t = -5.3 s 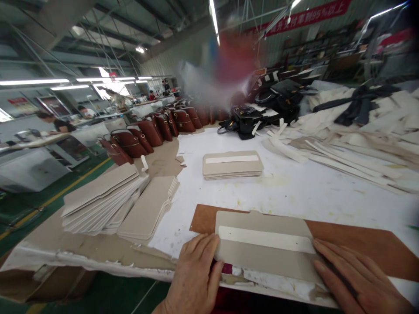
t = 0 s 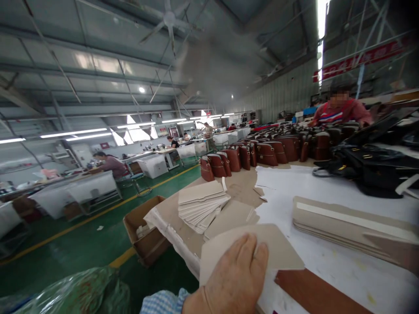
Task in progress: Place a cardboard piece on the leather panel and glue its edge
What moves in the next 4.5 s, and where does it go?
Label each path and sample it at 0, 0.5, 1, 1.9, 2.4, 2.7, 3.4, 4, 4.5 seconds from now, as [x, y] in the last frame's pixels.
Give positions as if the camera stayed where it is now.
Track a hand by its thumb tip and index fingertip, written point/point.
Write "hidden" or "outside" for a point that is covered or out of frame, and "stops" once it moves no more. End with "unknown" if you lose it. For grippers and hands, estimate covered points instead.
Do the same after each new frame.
plain beige cardboard piece: [245, 255] [312, 305] outside outside outside outside outside outside outside
left hand: [253, 267]/[263, 242] [261, 251]/[258, 232] [316, 260]/[326, 269] outside/[308, 280] outside/[300, 276] [306, 313]/[301, 278] [306, 304]/[302, 281] outside outside

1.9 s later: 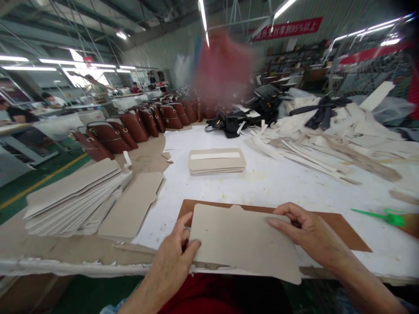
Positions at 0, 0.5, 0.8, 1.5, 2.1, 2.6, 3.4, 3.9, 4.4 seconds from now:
plain beige cardboard piece: [242, 240] [239, 238] [238, 234] [237, 230] stops
glue bottle with green nozzle: [409, 223] [409, 223] [409, 223] [409, 223] [409, 223] outside [296, 226] [287, 227] [285, 228]
left hand: [198, 239]/[195, 215] [194, 239]/[192, 214] [195, 237]/[194, 215] [195, 231]/[195, 216] [236, 264]/[240, 245] [234, 262]/[240, 244] [246, 273]/[243, 250] stops
right hand: [269, 218]/[273, 220] [262, 214]/[266, 213] [262, 211]/[264, 210] [263, 209]/[268, 212] unknown

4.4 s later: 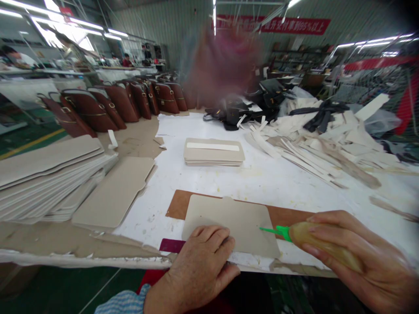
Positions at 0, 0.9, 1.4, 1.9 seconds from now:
glue bottle with green nozzle: [319, 240] [317, 234] [261, 215] [225, 216]
left hand: [239, 270]/[236, 246] [240, 270]/[236, 246] [218, 256]/[219, 250] [192, 239]/[195, 242]
right hand: [311, 244]/[302, 235] [304, 235]/[297, 226] [266, 207]/[273, 199] [228, 211]/[233, 205]

